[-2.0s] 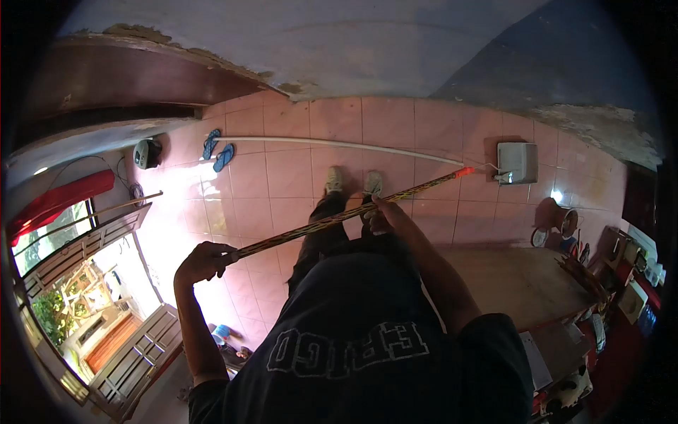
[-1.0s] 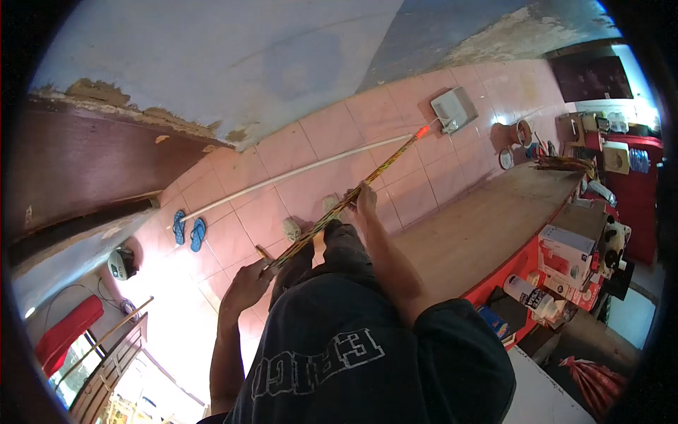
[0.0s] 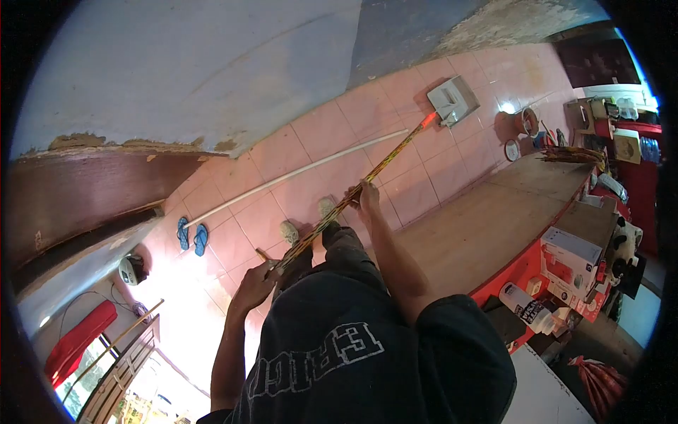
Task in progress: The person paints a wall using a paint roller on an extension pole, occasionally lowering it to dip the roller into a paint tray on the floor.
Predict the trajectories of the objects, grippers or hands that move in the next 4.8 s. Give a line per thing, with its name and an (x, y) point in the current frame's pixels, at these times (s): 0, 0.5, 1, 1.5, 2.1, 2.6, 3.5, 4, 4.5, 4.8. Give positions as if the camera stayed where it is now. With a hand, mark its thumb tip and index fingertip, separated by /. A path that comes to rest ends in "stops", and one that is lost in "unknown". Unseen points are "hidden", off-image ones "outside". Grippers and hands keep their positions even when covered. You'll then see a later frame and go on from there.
paint roller on yellow patterned extension pole: (362, 184) (373, 177) (358, 184) (347, 194) (365, 188) (345, 216) (349, 236) (423, 210) hidden hidden
left hand: (282, 268)/(281, 265) (305, 251)/(301, 247) (277, 269)/(275, 267) (259, 283)/(261, 284) (284, 269)/(281, 266) (267, 288)/(266, 279) (238, 320)/(235, 308) (235, 310)/(236, 298) (277, 281)/(275, 265) (314, 270)/(313, 267)
right hand: (365, 177)/(358, 182) (380, 166)/(372, 171) (360, 178)/(352, 184) (344, 189)/(338, 196) (364, 175)/(358, 180) (338, 202)/(332, 211) (311, 248)/(308, 247) (297, 285)/(296, 279) (281, 327)/(274, 313) (305, 320)/(295, 296)

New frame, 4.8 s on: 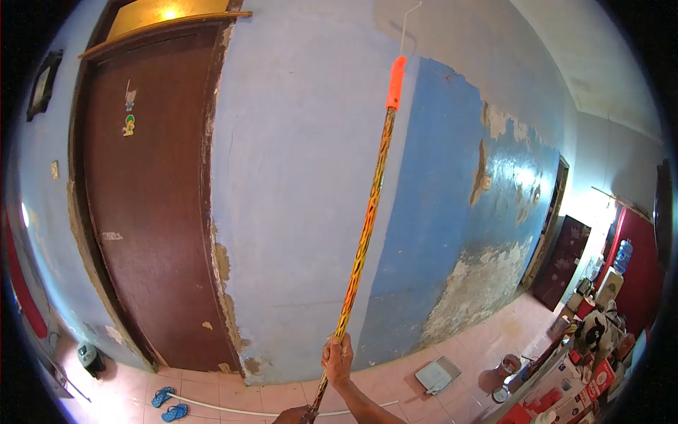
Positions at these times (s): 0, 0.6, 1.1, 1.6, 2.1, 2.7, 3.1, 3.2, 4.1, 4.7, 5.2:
paint roller on yellow patterned extension pole: (370, 217) (358, 217) (361, 220) (363, 235) (363, 218) (370, 208) (369, 190) (369, 184) (373, 162) (393, 136) (396, 101)
left hand: (315, 412)/(311, 420) (319, 409)/(316, 406) (343, 332)/(339, 321) (357, 329)/(356, 318) (344, 329)/(346, 322) (360, 320)/(357, 312) (366, 310)/(363, 298) (369, 300)/(365, 287) (382, 242)/(379, 242) (400, 210)/(397, 212) (391, 211)/(392, 207)
right hand: (337, 337)/(331, 341) (336, 339)/(332, 345) (356, 348)/(348, 353) (363, 350)/(357, 356) (341, 347)/(338, 352) (357, 339)/(351, 342) (366, 318)/(361, 323) (368, 314)/(360, 318) (373, 351)/(372, 343) (389, 301)/(396, 283) (400, 217)/(404, 195)

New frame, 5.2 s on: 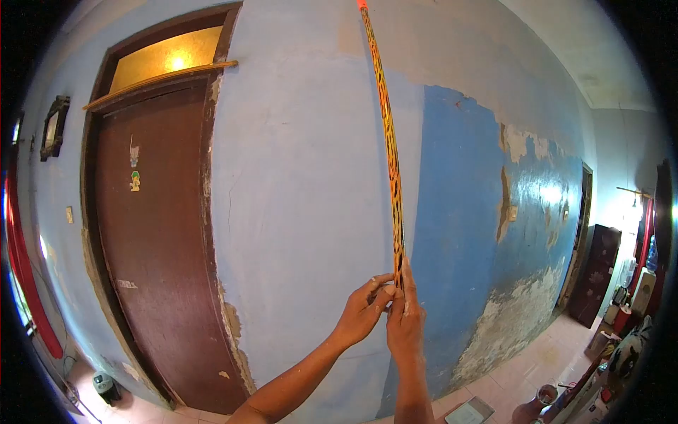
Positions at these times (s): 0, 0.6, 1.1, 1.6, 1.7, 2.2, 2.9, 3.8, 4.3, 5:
paint roller on yellow patterned extension pole: (390, 148) (377, 206) (375, 231) (373, 252) (375, 233) (384, 178) (372, 140) (369, 201) (368, 221) (365, 141)
left hand: (392, 286)/(396, 277) (385, 315)/(381, 304) unknown
right hand: (402, 293)/(408, 264) (376, 406)/(384, 391) unknown

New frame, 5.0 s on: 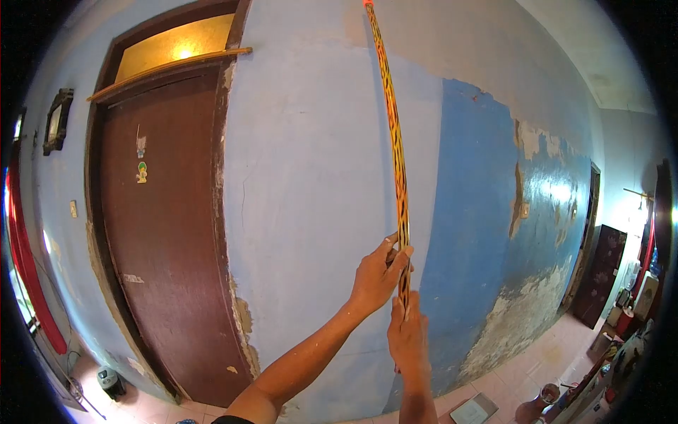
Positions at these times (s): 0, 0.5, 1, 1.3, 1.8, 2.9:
paint roller on yellow patterned extension pole: (395, 132) (384, 171) (380, 127) (380, 187) (375, 233) (374, 141)
left hand: (408, 251)/(402, 237) (393, 261)/(386, 251) (390, 232)/(383, 222) (382, 334)/(376, 323) (374, 405)/(369, 394) (382, 256)/(386, 257)
right hand: (397, 304)/(403, 305) (376, 357)/(385, 355) (378, 291)/(387, 293) (371, 372)/(379, 369) outside/(371, 420) (375, 322)/(373, 319)

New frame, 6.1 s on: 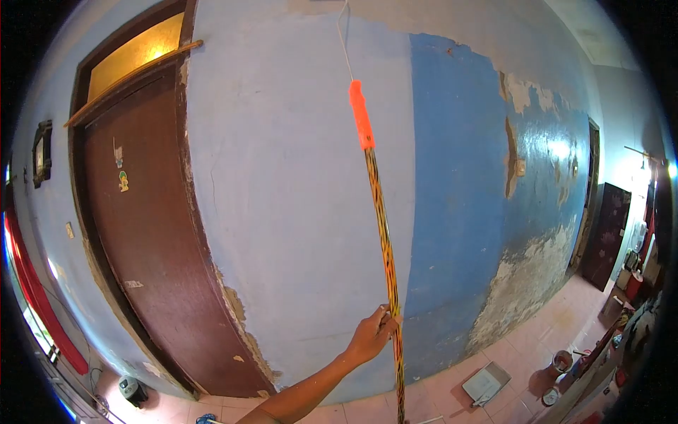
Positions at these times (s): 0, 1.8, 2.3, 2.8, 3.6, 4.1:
paint roller on yellow patterned extension pole: (385, 238) (387, 205) (393, 186) (400, 161) (374, 12) outside
right hand: outside (391, 405)/(399, 399) unknown

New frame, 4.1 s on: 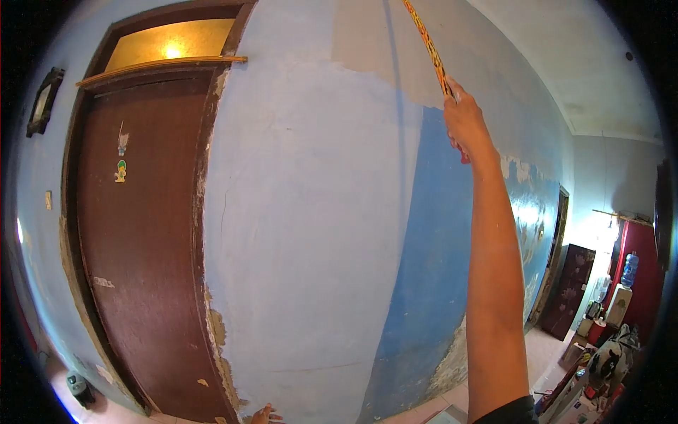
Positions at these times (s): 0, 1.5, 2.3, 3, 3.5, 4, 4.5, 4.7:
paint roller on yellow patterned extension pole: (417, 21) (389, 212) (418, 163) (385, 11) (378, 67) (399, 131) (370, 23) (359, 2)
left hand: (270, 404)/(277, 409) (404, 340)/(399, 323) (380, 336)/(374, 321) (285, 353)/(286, 344) (301, 361)/(304, 354) (317, 369)/(320, 365) (297, 369)/(301, 364) (287, 369)/(292, 365)
right hand: (451, 103)/(451, 84) outside (425, 350)/(438, 322) (417, 101)/(421, 81) (400, 220)/(412, 187) (412, 330)/(425, 303) (407, 127)/(415, 102) (393, 84)/(402, 66)

